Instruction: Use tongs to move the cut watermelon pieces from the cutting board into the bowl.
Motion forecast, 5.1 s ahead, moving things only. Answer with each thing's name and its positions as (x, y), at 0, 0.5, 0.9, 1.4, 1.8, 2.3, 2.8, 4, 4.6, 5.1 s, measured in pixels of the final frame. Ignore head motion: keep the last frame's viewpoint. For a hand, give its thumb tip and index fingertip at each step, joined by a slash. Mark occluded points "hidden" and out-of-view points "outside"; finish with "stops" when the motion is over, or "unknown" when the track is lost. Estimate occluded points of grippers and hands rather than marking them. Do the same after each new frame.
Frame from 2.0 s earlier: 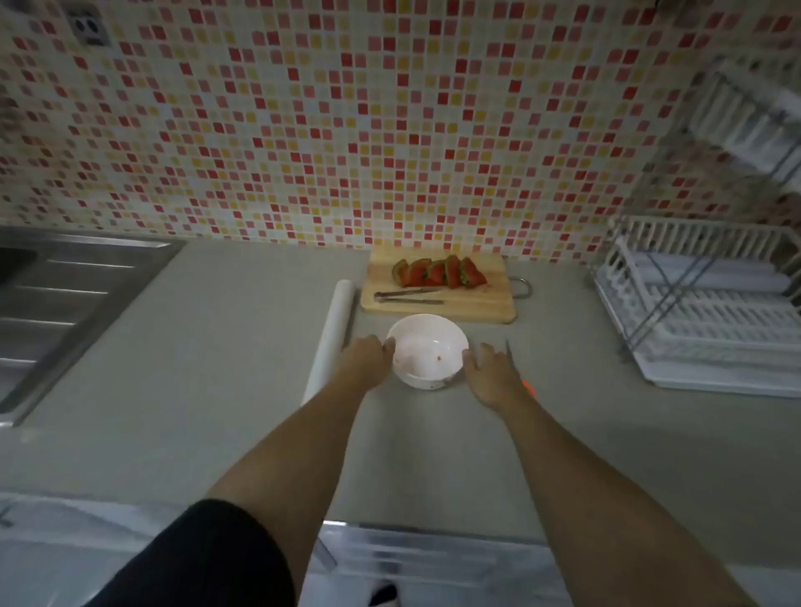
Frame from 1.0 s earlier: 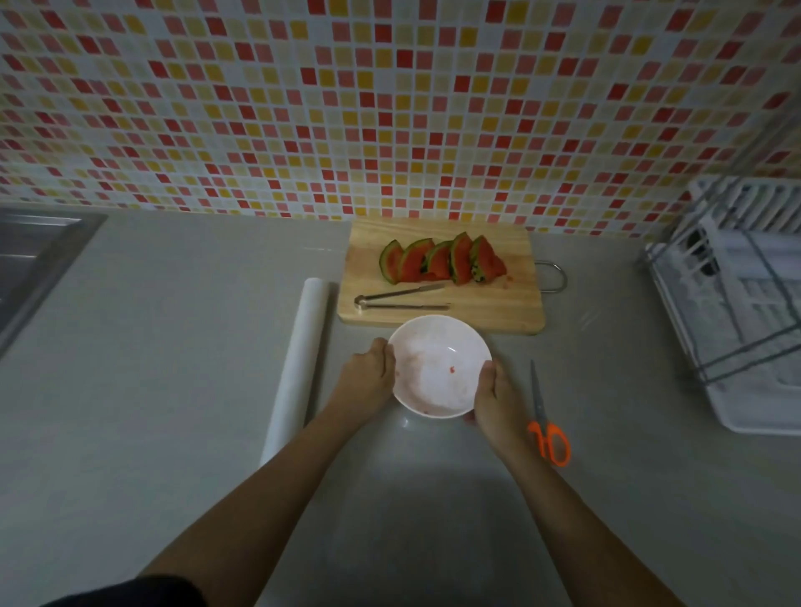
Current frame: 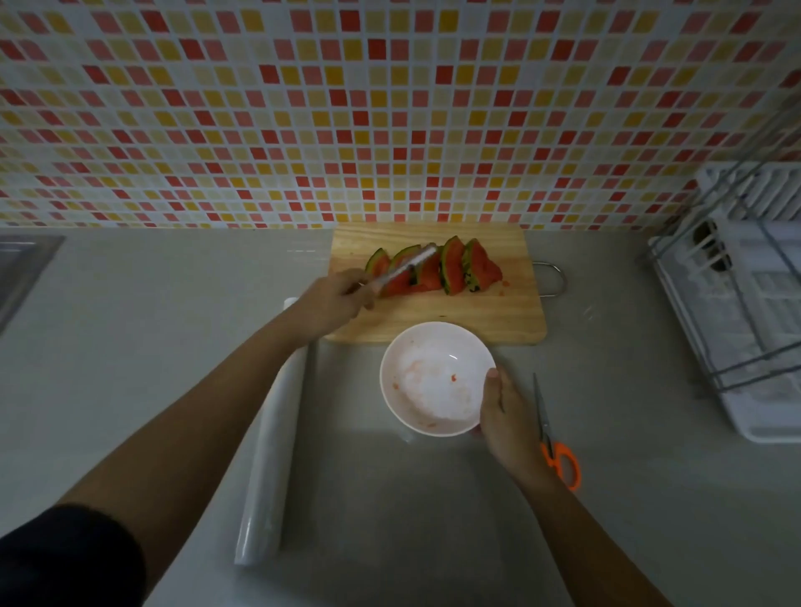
metal tongs: (398, 270) (456, 278) (444, 282) (403, 381) (416, 286) (426, 293) (381, 350) (397, 274) (392, 305) (382, 361)
watermelon slice: (481, 267) (483, 265) (485, 259) (438, 388) (434, 391) (434, 391) (434, 391) hidden hidden hidden
watermelon slice: (452, 265) (452, 265) (452, 265) (452, 265) (452, 265) (462, 274) (448, 353) (426, 398) stops
watermelon slice: (428, 270) (428, 270) (428, 270) (428, 270) (428, 270) (428, 270) (428, 270) (439, 269) (453, 295) (449, 394)
left hand: (380, 286)/(378, 297) (449, 279)/(438, 291) (417, 289)/(417, 299) (392, 368)/(361, 377) (403, 277)/(390, 300) (406, 293)/(400, 305) (349, 332)/(354, 347) (382, 275)/(374, 296) (360, 313)/(364, 325) (359, 345)/(355, 355)
right hand: (492, 370)/(477, 363) (494, 370)/(478, 366) (496, 366)/(471, 371) (498, 363)/(470, 389) (496, 364)/(470, 378) (496, 365)/(471, 374) (498, 363)/(468, 383) (496, 362)/(469, 376) (497, 361)/(469, 369) (499, 360)/(472, 388)

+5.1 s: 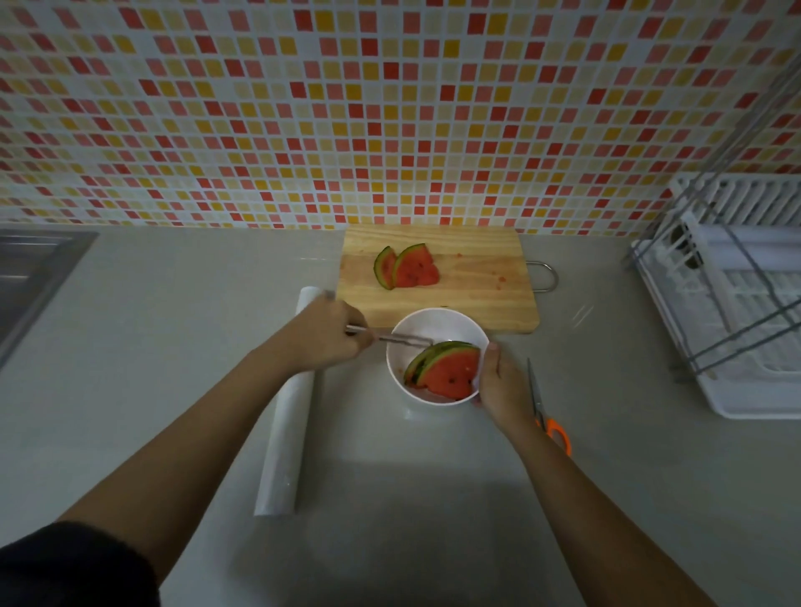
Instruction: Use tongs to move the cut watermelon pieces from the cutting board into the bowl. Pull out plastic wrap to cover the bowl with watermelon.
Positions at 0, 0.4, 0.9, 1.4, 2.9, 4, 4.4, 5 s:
metal tongs: (390, 335) (374, 259) (385, 263) (377, 254) (370, 273) (403, 336) (381, 258) (371, 250)
watermelon slice: (414, 267) (414, 267) (418, 264) (417, 249) (449, 369) stops
small watermelon slice: (384, 267) (384, 267) (384, 267) (384, 267) (394, 267) (426, 347) (429, 363) (429, 363)
left hand: (370, 321)/(366, 332) (360, 266)/(358, 285) (367, 272)/(365, 286) (360, 262)/(357, 279) (354, 286)/(355, 292) (377, 334)/(382, 345) (360, 276)/(369, 290) (372, 267)/(361, 276)

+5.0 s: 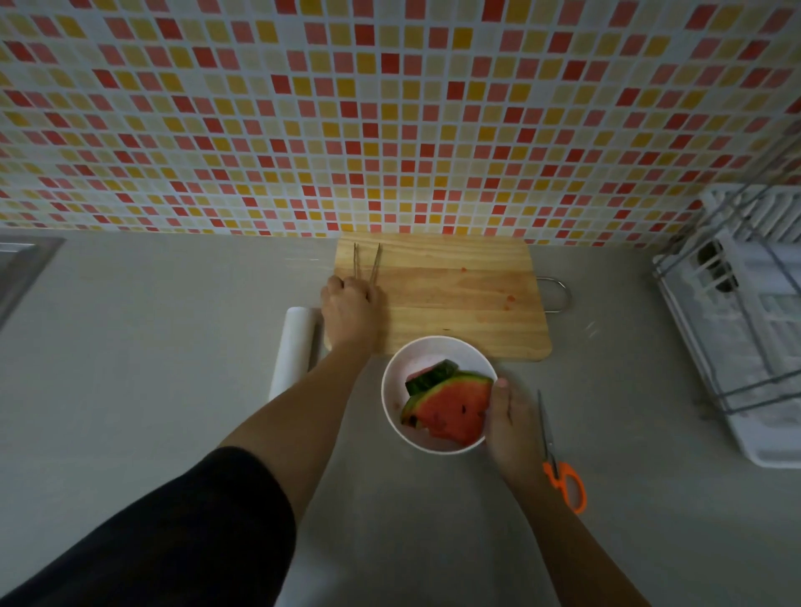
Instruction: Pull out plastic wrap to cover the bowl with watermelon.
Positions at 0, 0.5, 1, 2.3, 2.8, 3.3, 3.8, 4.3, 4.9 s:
white bowl: (439, 394) (443, 393) (437, 456) stops
metal tongs: (365, 269) (364, 285) stops
roll of plastic wrap: (289, 365) (289, 365) (289, 365) (352, 367) (445, 354) (446, 362) (467, 364) (436, 328) (444, 324)
left hand: (366, 285)/(355, 293) (397, 345)/(405, 363) (381, 411)/(392, 411) (346, 356)/(357, 360) (482, 371)/(455, 326) (488, 397)/(466, 334) (508, 417)/(494, 335) (451, 378)/(464, 316) (456, 391)/(469, 308)
right hand: (503, 380)/(479, 392) (504, 377)/(481, 397) (504, 432)/(481, 446) (517, 370)/(501, 348) (572, 190)/(584, 166) (592, 164)/(576, 181) (730, 46)/(724, 38) (618, 182)/(595, 223) (598, 218)/(598, 212)

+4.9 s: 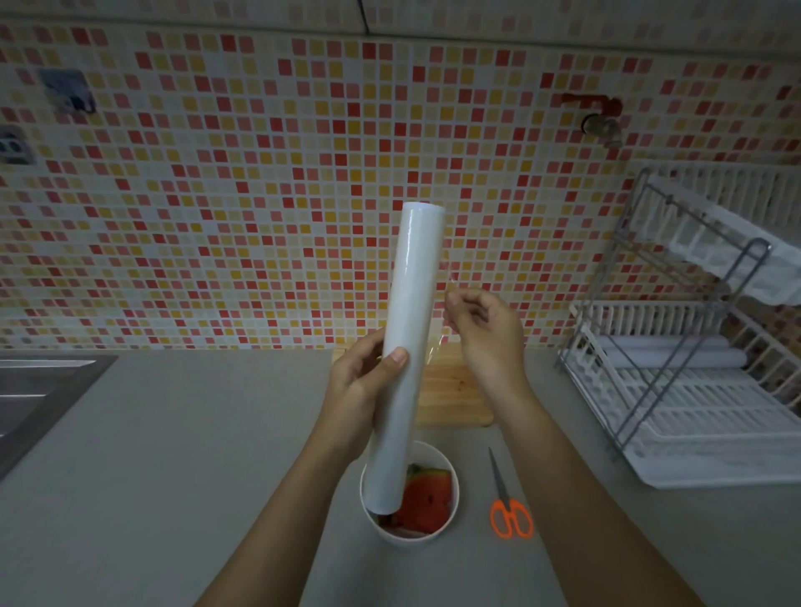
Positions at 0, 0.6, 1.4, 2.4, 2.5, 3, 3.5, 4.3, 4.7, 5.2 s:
roll of plastic wrap: (404, 357) (385, 326) (403, 361) (399, 453) (401, 458) (404, 474) (386, 488) (365, 487) (357, 495) (356, 493)
left hand: (404, 353)/(410, 329) (386, 325)/(399, 315) (398, 340)/(414, 342) (391, 402)/(397, 416) (412, 412)/(396, 426) (398, 425)/(398, 435) (394, 457)/(380, 461) (382, 470)/(348, 451) (373, 470)/(344, 459) (372, 468)/(347, 464)
right hand: (449, 290)/(448, 287) (417, 368)/(410, 372) (456, 383)/(422, 382) (467, 400)/(459, 418) (469, 413)/(461, 430) (490, 442)/(483, 458) (475, 456)/(472, 474) (461, 456)/(456, 477) (458, 459)/(453, 459) (461, 455)/(455, 443)

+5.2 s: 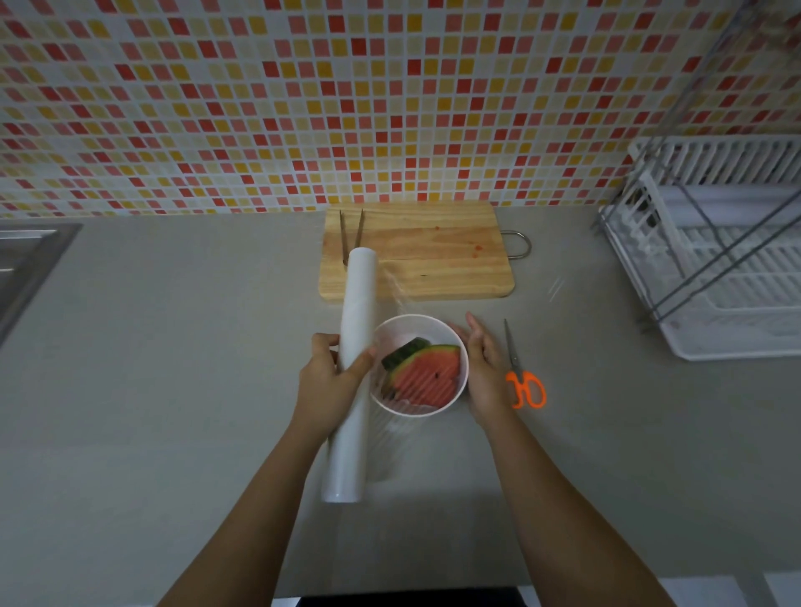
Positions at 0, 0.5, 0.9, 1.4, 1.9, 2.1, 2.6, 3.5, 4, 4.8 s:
white bowl: (418, 365) (417, 365) (415, 365) (411, 366) (430, 338) (432, 329) stops
roll of plastic wrap: (353, 374) (352, 375) (351, 375) (341, 381) (362, 347) (365, 340) (362, 342) (355, 344) stops
left hand: (372, 347)/(344, 341) (368, 347)/(343, 343) (361, 344)/(344, 344) (355, 358)/(347, 370) (377, 354)/(362, 355) (380, 343)/(361, 352) (371, 358)/(359, 368) (354, 378)/(354, 394) stops
right hand: (474, 330)/(467, 315) (490, 317)/(459, 308) (476, 322)/(432, 324) (465, 338)/(443, 352) (485, 314)/(469, 320) (486, 304)/(472, 313) (485, 301)/(474, 310) (486, 302)/(476, 310) (484, 303)/(470, 314) (519, 379)/(536, 384)

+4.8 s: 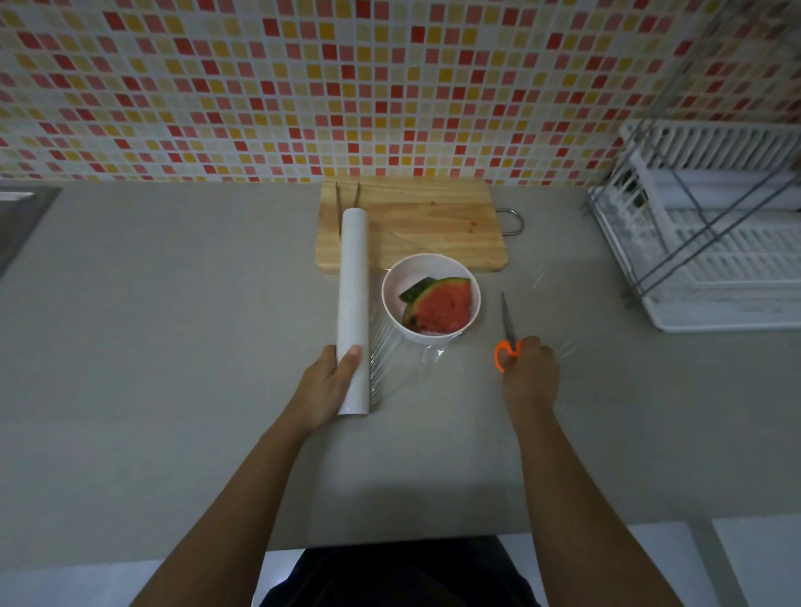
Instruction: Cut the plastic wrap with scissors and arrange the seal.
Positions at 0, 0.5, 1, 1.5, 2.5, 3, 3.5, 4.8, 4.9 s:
roll of plastic wrap: (354, 310) (351, 306) (350, 306) (350, 311) (347, 312) (346, 311) (346, 309) (342, 322) (342, 325)
orange-handled scissors: (511, 339) (430, 339) (390, 470) (375, 505) (359, 440) (354, 418) (351, 404) (342, 331) (341, 325)
left hand: (354, 347)/(351, 364) (352, 348)/(349, 368) (354, 345)/(350, 367) (352, 345)/(350, 369) (351, 345)/(345, 373) (350, 345)/(345, 372) (347, 346)/(347, 369) (341, 358)/(345, 374) (339, 361)/(344, 379)
right hand: (512, 347)/(527, 352) (426, 358)/(431, 333) (375, 447)/(389, 444) (360, 458)/(369, 490) (358, 417)/(361, 432) (359, 408)/(363, 416) (357, 397)/(361, 414) (353, 330)/(351, 341) (352, 324)/(349, 336)

